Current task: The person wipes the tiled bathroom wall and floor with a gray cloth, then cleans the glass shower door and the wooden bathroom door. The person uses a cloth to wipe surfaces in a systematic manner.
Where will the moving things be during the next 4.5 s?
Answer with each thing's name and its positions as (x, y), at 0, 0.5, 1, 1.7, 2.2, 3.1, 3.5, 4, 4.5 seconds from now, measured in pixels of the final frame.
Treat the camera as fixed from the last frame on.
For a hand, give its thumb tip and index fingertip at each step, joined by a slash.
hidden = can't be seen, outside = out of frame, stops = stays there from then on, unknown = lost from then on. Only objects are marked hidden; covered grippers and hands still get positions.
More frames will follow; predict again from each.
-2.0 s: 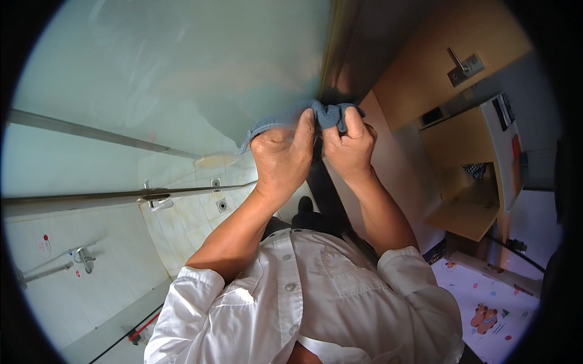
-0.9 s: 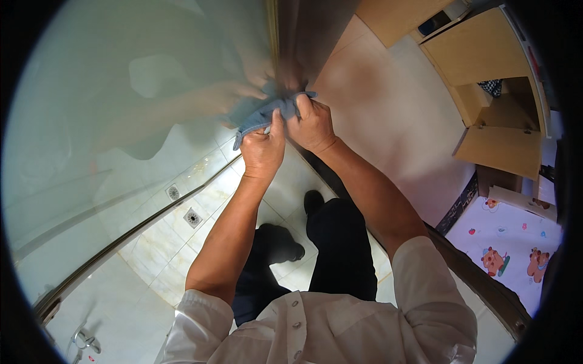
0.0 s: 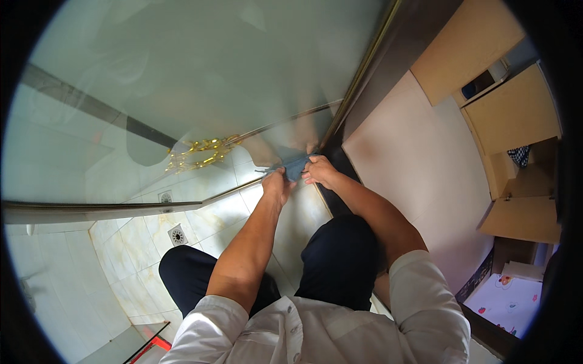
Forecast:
blue-gray cloth: (294, 167) (306, 140) (256, 112) (255, 174) (250, 178) (195, 159) (204, 166) (209, 165) (221, 180)
left hand: (282, 167)/(285, 168) (279, 138)/(288, 139) (208, 118)/(225, 123) (239, 175)/(241, 178) (231, 178)/(235, 175) (162, 160)/(166, 164) (172, 168)/(184, 179) (194, 172)/(194, 163) (208, 183)/(207, 179)
right hand: (304, 165)/(304, 163) (321, 129)/(315, 136) (280, 96)/(297, 108) (264, 172)/(268, 169) (259, 171)/(261, 173) (216, 152)/(218, 152) (229, 163)/(217, 162) (224, 145)/(218, 161) (228, 170)/(228, 175)

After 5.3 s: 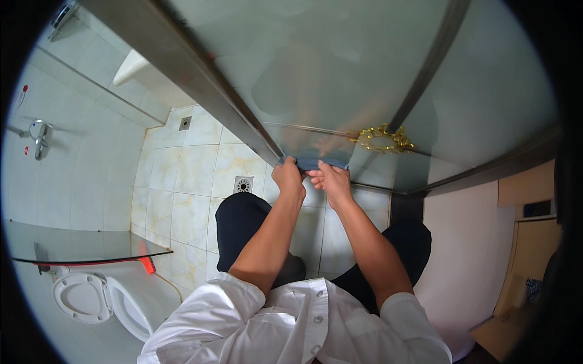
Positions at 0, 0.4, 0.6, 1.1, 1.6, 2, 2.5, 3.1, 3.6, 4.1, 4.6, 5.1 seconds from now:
blue-gray cloth: (310, 164) (291, 128) (282, 91) outside outside outside hidden hidden (427, 78) (366, 144) (404, 71) (368, 144)
left hand: (293, 157)/(293, 157) (271, 119)/(273, 122) (250, 81)/(258, 86) outside outside unknown
right hand: (320, 161)/(315, 167) (312, 128)/(306, 134) (307, 90)/(299, 95) outside/(241, 10) outside/(284, 8) (456, 8)/(423, 12) (517, 120)/(512, 114) (510, 102)/(500, 108) (436, 101)/(424, 119) (378, 139)/(371, 147) (429, 67)/(420, 95) (380, 142)/(380, 153)

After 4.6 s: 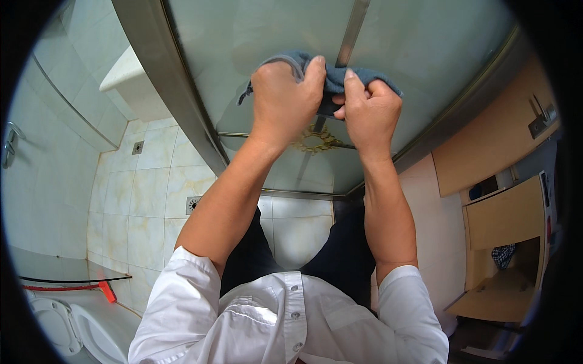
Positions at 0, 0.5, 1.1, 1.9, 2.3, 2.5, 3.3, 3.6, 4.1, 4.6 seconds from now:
blue-gray cloth: (330, 79) (307, 148) (286, 127) (217, 113) (249, 24) (203, 78) (236, 177) (228, 149) (296, 157) (336, 185)
left hand: (319, 61)/(313, 81) (297, 141)/(287, 155) (266, 117)/(271, 133) (197, 100)/(202, 114) (165, 10)/(164, 29) (187, 77)/(185, 87) (228, 174)/(225, 183) (213, 140)/(218, 148) (287, 145)/(281, 158) (334, 177)/(323, 184)
right hand: (350, 74)/(343, 96) (317, 146)/(318, 156) (304, 123)/(298, 137) (224, 114)/(231, 121) (176, 35)/(196, 39) (203, 88)/(207, 96) (236, 179)/(240, 182) (238, 152)/(237, 162) (308, 158)/(296, 164) (346, 186)/(338, 184)

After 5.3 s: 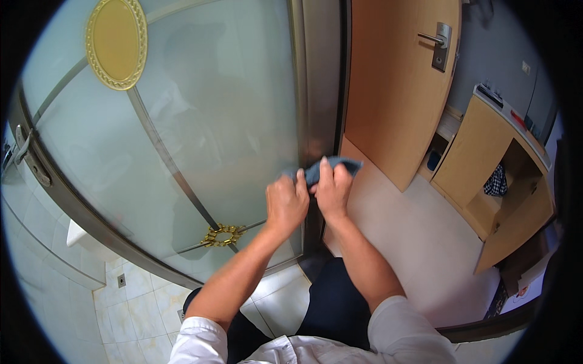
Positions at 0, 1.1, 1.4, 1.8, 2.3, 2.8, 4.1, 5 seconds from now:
blue-gray cloth: (315, 172) (314, 119) (313, 198) (305, 214) (234, 243) (198, 194) (79, 128) (74, 133)
left hand: (302, 171)/(293, 188) (309, 122)/(303, 131) (308, 202)/(305, 205) (294, 219)/(296, 223) (218, 248)/(224, 252) (178, 196)/(190, 209) (84, 159)/(94, 155) (88, 184)/(101, 182)
right hand: (323, 159)/(321, 178) (318, 113)/(329, 129) (316, 193)/(320, 202) (306, 206)/(310, 214) (231, 239)/(241, 246) (197, 183)/(207, 191) (76, 118)/(64, 107) (82, 157)/(74, 148)

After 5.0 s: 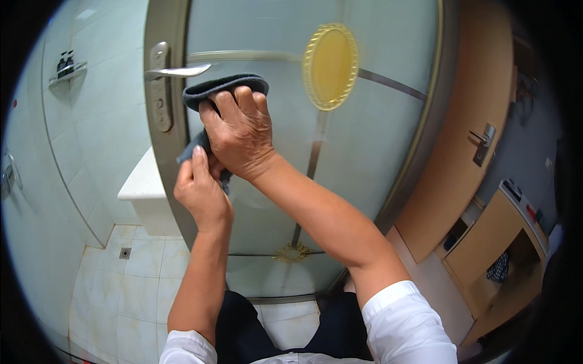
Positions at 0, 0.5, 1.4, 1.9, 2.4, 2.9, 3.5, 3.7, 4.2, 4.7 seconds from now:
blue-gray cloth: (211, 96) (343, 65) (386, 175) (366, 224) (355, 255) (330, 284) (318, 298) (305, 304) (310, 299) (296, 286)
left hand: (196, 150)/(212, 156) (338, 102)/(330, 84) (373, 194)/(379, 183) (357, 229)/(354, 235) (348, 253)/(345, 267) (325, 280)/(326, 285) (309, 293)/(310, 296) (293, 297)/(293, 299) (298, 293)/(299, 295) (273, 283)/(277, 282)
right hand: (211, 123)/(208, 109) (346, 74)/(351, 66) (391, 172)/(394, 173) (368, 225)/(370, 224) (351, 256)/(353, 255) (333, 282)/(335, 288) (323, 294)/(322, 294) (314, 299)/(315, 297) (323, 293)/(324, 293) (308, 277)/(311, 277)

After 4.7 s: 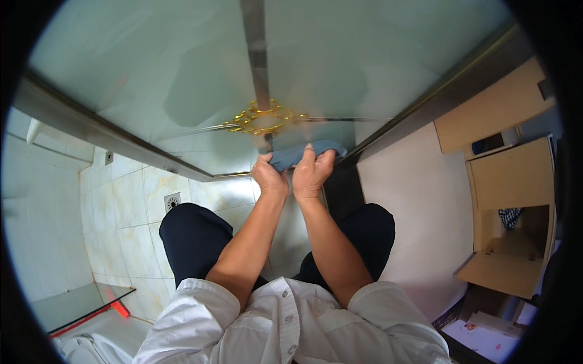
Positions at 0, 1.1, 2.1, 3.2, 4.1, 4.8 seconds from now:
blue-gray cloth: (296, 156) (324, 132) (212, 109) (491, 100) (422, 105) (497, 77)
left hand: (266, 150)/(271, 148) (286, 124)/(292, 130) (148, 112)/(162, 116) (473, 52)/(473, 76) (417, 88)/(400, 88) (492, 69)/(503, 80)
right hand: (312, 145)/(316, 145) (350, 116)/(354, 120) (247, 95)/(262, 112) (500, 94)/(492, 99) (426, 71)/(416, 80) (488, 61)/(489, 65)

